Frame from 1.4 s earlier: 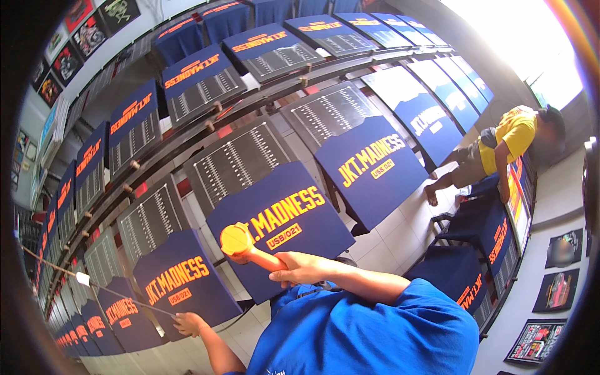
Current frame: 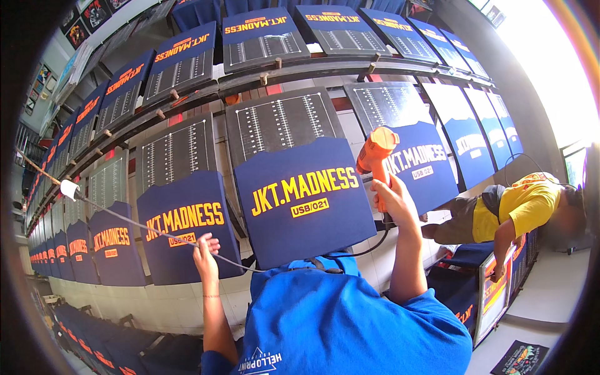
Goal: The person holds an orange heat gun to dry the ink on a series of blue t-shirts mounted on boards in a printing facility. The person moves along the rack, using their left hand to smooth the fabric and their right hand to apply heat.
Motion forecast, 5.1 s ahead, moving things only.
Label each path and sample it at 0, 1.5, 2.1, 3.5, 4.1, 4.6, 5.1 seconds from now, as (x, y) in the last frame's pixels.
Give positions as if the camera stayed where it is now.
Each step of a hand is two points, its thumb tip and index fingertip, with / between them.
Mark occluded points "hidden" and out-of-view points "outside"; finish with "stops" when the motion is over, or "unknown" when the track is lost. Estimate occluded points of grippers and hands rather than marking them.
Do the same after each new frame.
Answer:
orange heat gun: (378, 156) (374, 166) (361, 173) (342, 154) (348, 169) (339, 172) (335, 153)
dark power cord with white plug: (159, 232) (160, 252) (157, 247) stops
left hand: (200, 239)/(210, 236) (167, 247)/(155, 247) (173, 234)/(160, 235) (217, 220)/(204, 207) (161, 229)/(150, 232) (160, 232)/(149, 236) (173, 234)/(160, 233)
right hand: (375, 182)/(374, 180) (374, 190)/(374, 191) (365, 201)/(365, 201) (342, 181)/(343, 181) (353, 200)/(353, 199) (344, 204)/(345, 203) (339, 180)/(339, 178)

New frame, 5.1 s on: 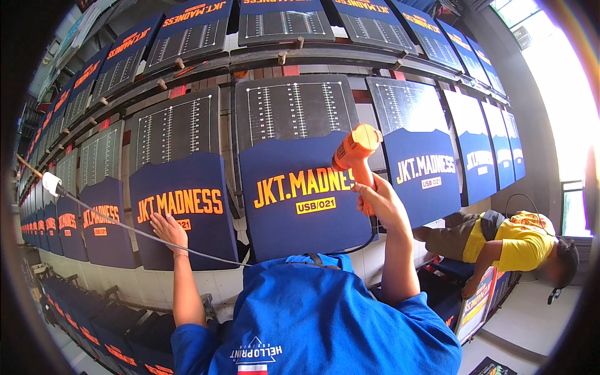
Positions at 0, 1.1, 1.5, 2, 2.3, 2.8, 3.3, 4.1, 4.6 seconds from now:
orange heat gun: (357, 155) (362, 180) (348, 184) (343, 177) (342, 170) (337, 160) (325, 167) (330, 184) (318, 164)
dark power cord with white plug: (148, 235) (152, 234) (148, 224) (158, 161) (161, 156) (155, 162) stops
left hand: (167, 215)/(153, 213) (198, 251)/(212, 258) (201, 235)/(212, 243) (206, 174)/(212, 180) (200, 172)/(204, 179) (153, 208)/(140, 206) (160, 209)/(147, 204) (156, 210)/(143, 205) (157, 236)/(146, 235)
right hand: (358, 186)/(357, 182) (362, 215)/(361, 210) (348, 217)/(346, 210) (338, 210)/(339, 208) (336, 203)/(337, 201) (331, 194)/(331, 192) (321, 202)/(324, 199) (326, 223)/(328, 216) (316, 201)/(317, 198)

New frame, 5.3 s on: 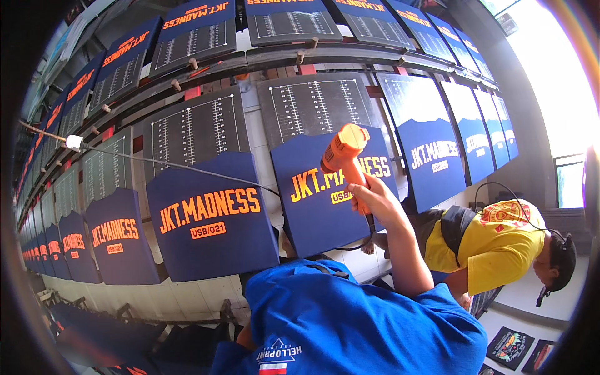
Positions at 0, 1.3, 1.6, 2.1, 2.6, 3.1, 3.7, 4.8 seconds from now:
orange heat gun: (346, 155) (353, 175) (345, 182) (341, 177) (336, 158) (323, 160) (318, 174) (307, 162)
left hand: (247, 293)/(253, 291) (245, 289)/(253, 288) (210, 295)/(216, 295) (173, 248)/(159, 246) (173, 215)/(158, 214) (185, 213)/(169, 207) (193, 214)/(179, 202) (173, 215)/(158, 209)
right hand: (350, 187)/(349, 188) (356, 209)/(356, 208) (350, 216)/(350, 214) (346, 211)/(345, 211) (336, 192)/(335, 190) (324, 196)/(325, 194) (320, 211)/(321, 208) (310, 200)/(313, 198)

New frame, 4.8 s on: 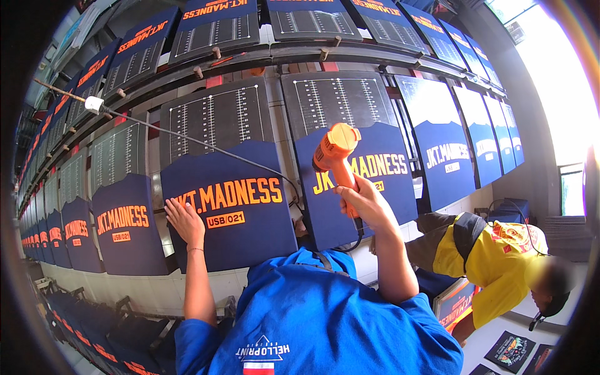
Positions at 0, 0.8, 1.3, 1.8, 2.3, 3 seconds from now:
orange heat gun: (337, 153) (334, 178) (372, 180) (380, 187) (389, 181) (403, 180)
left hand: (187, 204)/(171, 197) (271, 203)/(259, 184) (256, 208)/(245, 188) unknown
right hand: (339, 189)/(340, 188) (338, 218)/(337, 213) (367, 214)/(366, 211) (378, 220)/(376, 216) (386, 213)/(383, 212) (399, 210)/(396, 206)

